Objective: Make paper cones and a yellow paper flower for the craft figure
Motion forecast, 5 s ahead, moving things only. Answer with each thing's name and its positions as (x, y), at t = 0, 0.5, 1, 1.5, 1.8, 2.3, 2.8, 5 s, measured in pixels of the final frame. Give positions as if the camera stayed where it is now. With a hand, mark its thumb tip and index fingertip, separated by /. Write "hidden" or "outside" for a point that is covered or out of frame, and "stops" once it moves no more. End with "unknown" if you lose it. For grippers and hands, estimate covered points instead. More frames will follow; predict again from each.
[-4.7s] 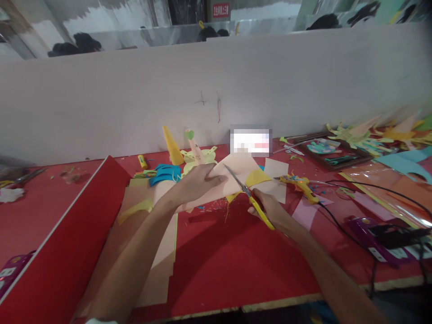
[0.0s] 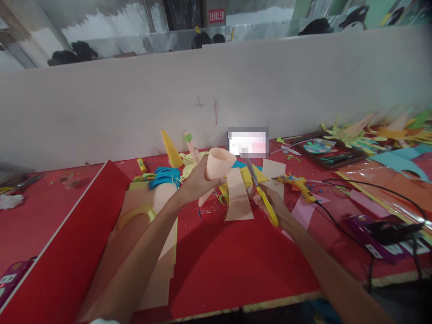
yellow and red handled scissors: (256, 188) (253, 191) (253, 190) (259, 185) (262, 186) (273, 188) (261, 195) (260, 186)
peach paper cone: (215, 173) (219, 165) (221, 166) (220, 163) (223, 175) (230, 202) (230, 206) (215, 184)
left hand: (228, 178)/(220, 153) (215, 174)/(220, 146) (216, 175)/(223, 146) (220, 174)/(219, 144) (233, 188)/(228, 154) (239, 216)/(247, 188) (242, 221)/(246, 190) (227, 169)/(225, 158)

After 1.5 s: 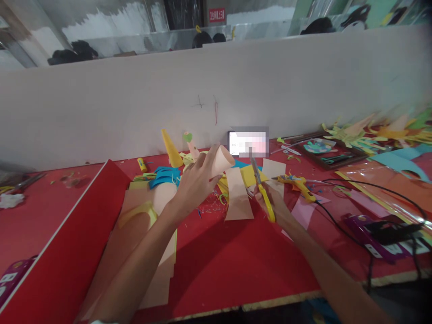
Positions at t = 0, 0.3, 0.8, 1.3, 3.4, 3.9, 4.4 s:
yellow and red handled scissors: (259, 184) (262, 186) (273, 188) (260, 195) (260, 186) (261, 184) (262, 183)
peach paper cone: (220, 163) (223, 175) (230, 202) (230, 206) (215, 183) (214, 181) (215, 178)
left hand: (220, 174)/(219, 143) (233, 187)/(228, 154) (239, 215)/(247, 188) (241, 221)/(246, 190) (227, 168)/(225, 158) (225, 172)/(224, 160) (229, 171)/(223, 159)
right hand: (252, 191)/(256, 195) (250, 194)/(257, 193) (250, 198)/(258, 193) (245, 208)/(249, 199) (250, 193)/(253, 196) (250, 189)/(255, 192) (253, 187)/(256, 193)

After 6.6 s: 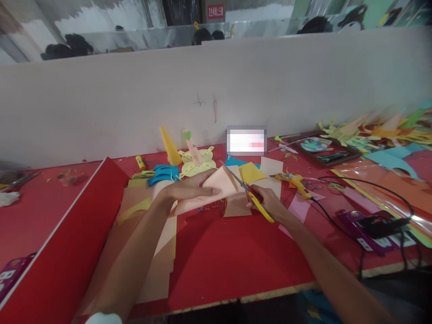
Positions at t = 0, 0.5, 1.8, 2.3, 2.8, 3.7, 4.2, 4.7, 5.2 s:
yellow and red handled scissors: (248, 190) (248, 189) (251, 188) (235, 179) (247, 175) (242, 179) (220, 180) (216, 191) (214, 189)
peach paper cone: (210, 189) (210, 189) (217, 199) (223, 192) (218, 176) (162, 151) (165, 171) stops
left hand: (221, 194)/(227, 172) (219, 197)/(229, 174) (225, 206)/(230, 183) (228, 194)/(225, 171) (207, 177)/(214, 183) (175, 162)/(162, 155) (189, 186)/(191, 186) (189, 193)/(188, 194) (175, 186)/(176, 188)
right hand: (244, 202)/(250, 199) (244, 201)/(253, 199) (243, 198)/(252, 197) (233, 191)/(241, 192) (233, 178)/(239, 183) (232, 180)/(239, 186) (229, 194)/(230, 189) (226, 198)/(226, 193) (224, 198)/(221, 191)

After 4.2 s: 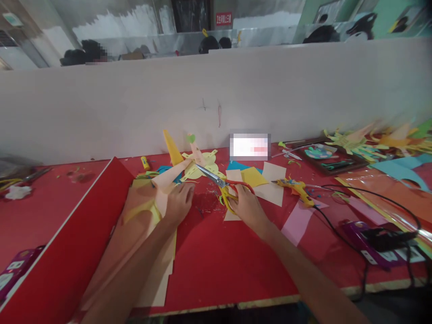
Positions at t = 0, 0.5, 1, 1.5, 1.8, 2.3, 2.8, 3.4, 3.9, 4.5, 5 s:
yellow and red handled scissors: (222, 184) (219, 194) (217, 192) (214, 195) stops
peach paper sheet: (149, 243) (149, 243) (149, 243) (149, 243) (149, 243) (149, 243) (145, 246) (143, 244) (145, 244) (144, 254) (169, 243)
left hand: (191, 188)/(194, 187) (192, 195)/(191, 196) (178, 188)/(178, 189) (173, 189)/(178, 187) (175, 188)/(177, 187) (179, 189)/(180, 179) (178, 197)/(183, 183) (178, 194)/(175, 188) (173, 194)/(186, 176) (165, 197)/(168, 179) (187, 194)/(193, 184)
right hand: (230, 198)/(232, 192) (228, 202)/(228, 197) (226, 202)/(223, 194) (222, 203)/(220, 196) (219, 204)/(217, 197) (222, 202)/(220, 194) (221, 200)/(218, 194) (222, 199)/(217, 195) (222, 199)/(216, 196) (222, 199)/(215, 197) (203, 217)/(199, 201)

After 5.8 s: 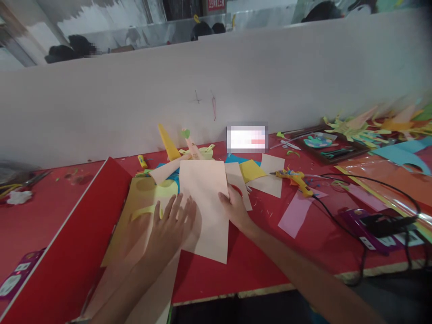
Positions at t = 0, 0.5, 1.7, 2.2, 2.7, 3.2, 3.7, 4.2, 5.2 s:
peach paper sheet: (203, 209) (231, 176) (138, 234) (146, 239) (142, 238) (143, 237) (146, 237) (144, 237) (140, 238)
peach paper sheet: (144, 274) (154, 256) (101, 267) stops
left hand: (181, 219)/(192, 200) (180, 213)/(184, 197) (171, 209)/(180, 199) (172, 197)/(174, 190) (171, 195)/(176, 188) (174, 195)/(176, 184) (175, 193)/(172, 190) (172, 195)/(176, 189) (173, 195)/(170, 189)
right hand: (219, 192)/(214, 184) (245, 176)/(244, 174) (191, 195)/(187, 188) (190, 200)/(183, 199) (191, 201)/(184, 201) stops

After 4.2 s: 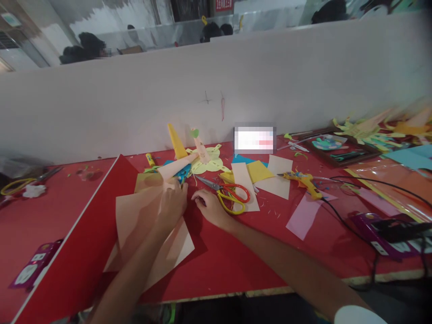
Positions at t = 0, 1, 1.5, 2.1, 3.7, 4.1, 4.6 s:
peach paper sheet: (152, 233) (148, 234) (147, 234) (147, 234) (157, 251) (157, 250) (154, 246)
pale yellow paper sheet: hidden (180, 218) (180, 218) (180, 218) (197, 202) (204, 196) (235, 175)
blue paper cutout: (182, 173) (182, 173) (182, 173) (182, 173) (186, 186) (178, 186) (193, 193)
left hand: (180, 192)/(183, 187) (180, 193)/(176, 187) (182, 195)/(176, 186) (178, 192)/(175, 187) (196, 210)/(200, 193) (184, 208)/(190, 195) (182, 222)/(193, 204)
right hand: (198, 200)/(192, 202) (198, 201)/(192, 202) (198, 201)/(191, 203) (198, 201)/(192, 203) (198, 196)/(195, 196) (217, 185)/(219, 190) (253, 170)/(255, 177)

